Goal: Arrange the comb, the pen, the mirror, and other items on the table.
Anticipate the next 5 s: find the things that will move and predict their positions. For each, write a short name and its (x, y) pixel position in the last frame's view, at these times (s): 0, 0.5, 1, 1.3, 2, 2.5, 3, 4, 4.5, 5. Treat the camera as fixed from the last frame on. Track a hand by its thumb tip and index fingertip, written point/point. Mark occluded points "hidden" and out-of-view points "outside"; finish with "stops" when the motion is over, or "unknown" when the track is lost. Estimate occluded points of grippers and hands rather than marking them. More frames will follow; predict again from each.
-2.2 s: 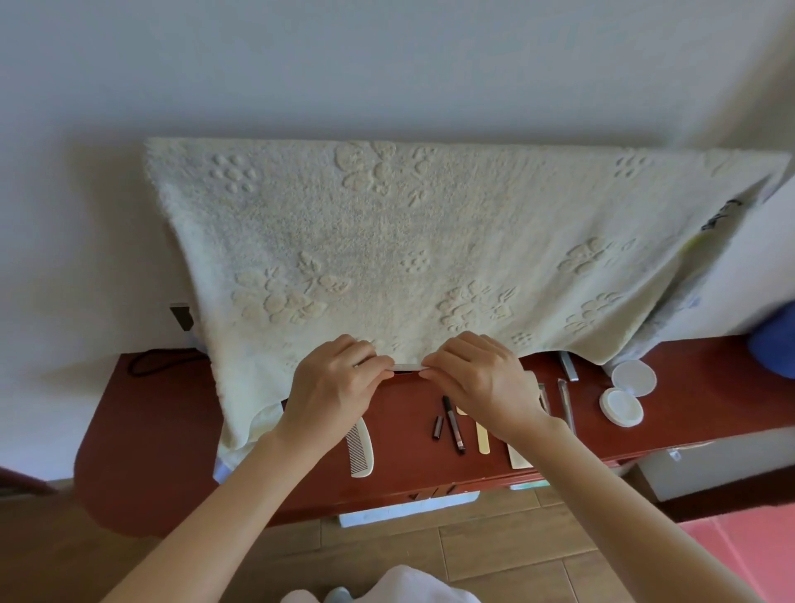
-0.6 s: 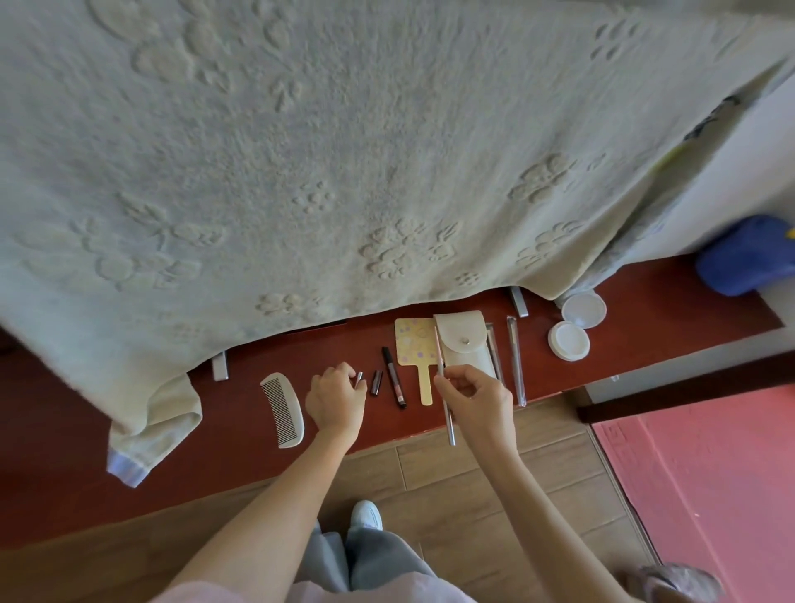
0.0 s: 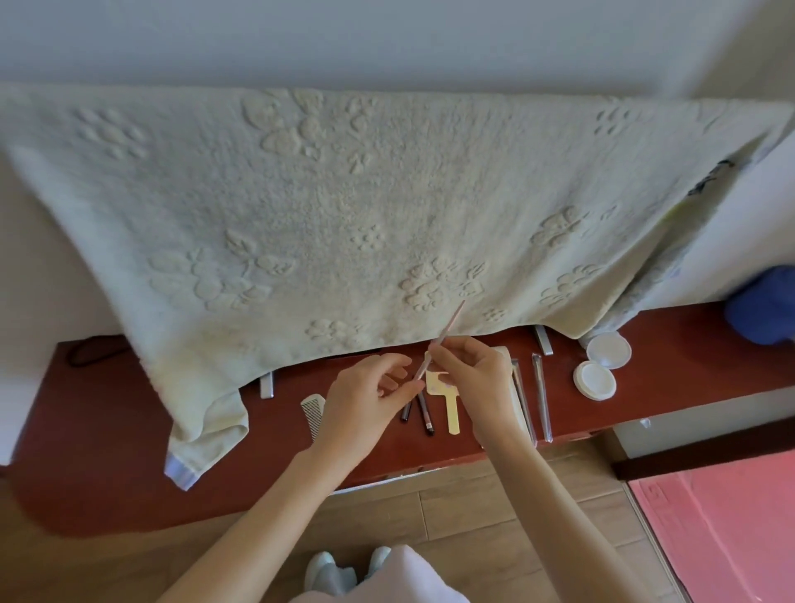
thin pink double-ended makeup tool: (435, 347) (377, 353) (353, 379) (399, 356) (363, 401) (369, 412) (367, 413) (362, 408) (367, 402) (382, 397)
small clear cap: hidden hidden hidden hidden (264, 388) (291, 417) (358, 411) (369, 414) stops
cream comb: (314, 410) (314, 410) (314, 410) (314, 410) (314, 410) (314, 410) (314, 410) (319, 423) (348, 417) (355, 403)
left hand: (419, 384)/(413, 365) (351, 382)/(354, 370) (324, 398)/(327, 390) (274, 393)/(281, 388) (258, 393)/(254, 384) (287, 424)/(286, 411) (354, 409)/(356, 410) (319, 463)/(313, 422) (352, 459)/(351, 414) (366, 448)/(370, 409)
right hand: (434, 346)/(432, 346) (390, 365)/(390, 365) (373, 380)/(369, 374) (414, 359)/(412, 362) (365, 405)/(367, 404) (376, 401)/(382, 404) (424, 438)/(430, 422) (374, 424)/(371, 400) (383, 427)/(383, 401) (414, 429)/(418, 402)

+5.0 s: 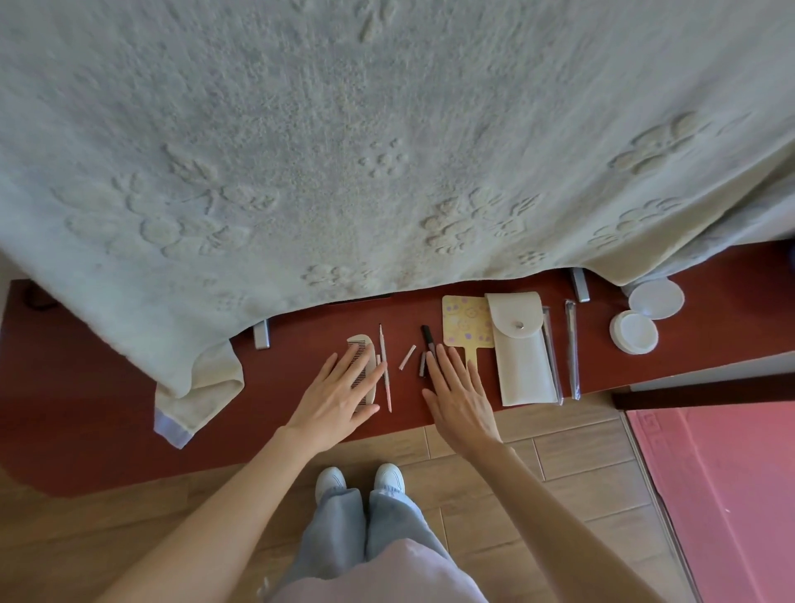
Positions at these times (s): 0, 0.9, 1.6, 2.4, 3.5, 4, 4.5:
cream comb: (364, 361) (366, 370) (376, 372) stops
small dark pen cap: (422, 364) (399, 359) (414, 363) stops
yellow hand mirror: (467, 326) (467, 326) (467, 326) (468, 324) (463, 344) (465, 341) (452, 343)
cream snap pouch: (522, 348) (522, 348) (522, 348) (522, 348) (522, 338) (513, 341) (498, 344)
left hand: (375, 405)/(380, 362) (373, 410)/(370, 363) (385, 413)/(379, 365) (408, 415)/(420, 381) (416, 406)/(420, 370) (474, 390)/(465, 355) (473, 400)/(459, 360)
right hand: (429, 386)/(434, 354) (392, 367)/(397, 339) (430, 386)/(430, 350) (453, 372)/(460, 345) (490, 368)/(498, 334) (508, 355)/(514, 321) (492, 359)/(494, 325)

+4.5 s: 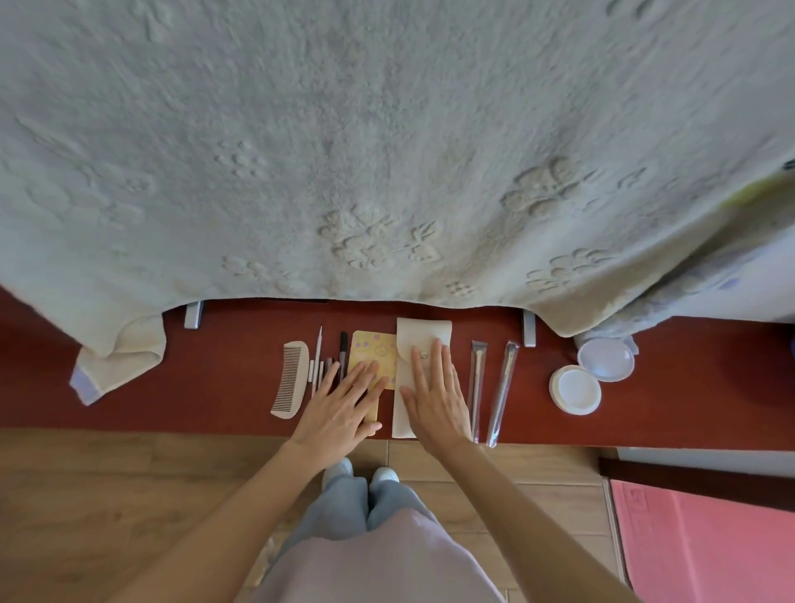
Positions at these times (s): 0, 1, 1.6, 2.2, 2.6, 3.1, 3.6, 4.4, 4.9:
makeup brush in clear sleeve: (476, 390) (476, 390) (460, 370) (467, 376) stops
long makeup brush in clear sleeve: (502, 393) (502, 393) (487, 362) (473, 368) (473, 386) (473, 386) (473, 386) (513, 390) (560, 378)
open white round compact: (590, 374) (590, 374) (590, 374) (590, 374) (592, 373) (552, 374) (516, 369) stops
left hand: (379, 423)/(379, 380) (383, 418)/(380, 374) (415, 424)/(427, 377) (419, 441)/(436, 387) (460, 445)/(462, 404) (483, 448)/(473, 401) (476, 446)/(457, 395) (457, 437)/(456, 387) (460, 438)/(464, 397)
right hand: (408, 385)/(423, 351) (421, 385)/(436, 349) (463, 399)/(470, 373) (468, 395)/(474, 367) (544, 397)/(578, 367) (530, 417)/(545, 374) (506, 415)/(514, 368) (477, 424)/(482, 381) (502, 417)/(514, 374)

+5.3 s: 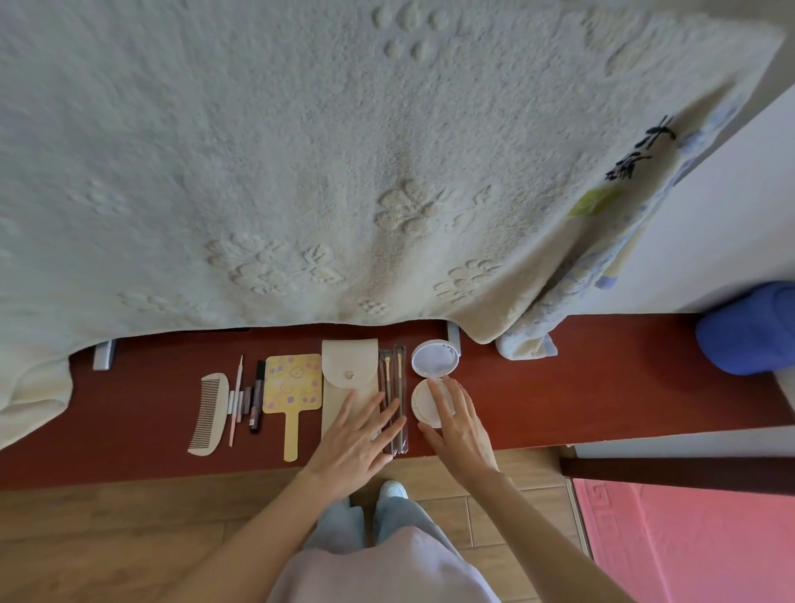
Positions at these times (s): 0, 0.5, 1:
left hand: (390, 454)/(395, 421) (354, 431)/(356, 385) (346, 426)/(349, 388)
right hand: (422, 424)/(433, 381) (380, 420)/(384, 381) (382, 409)/(386, 384)

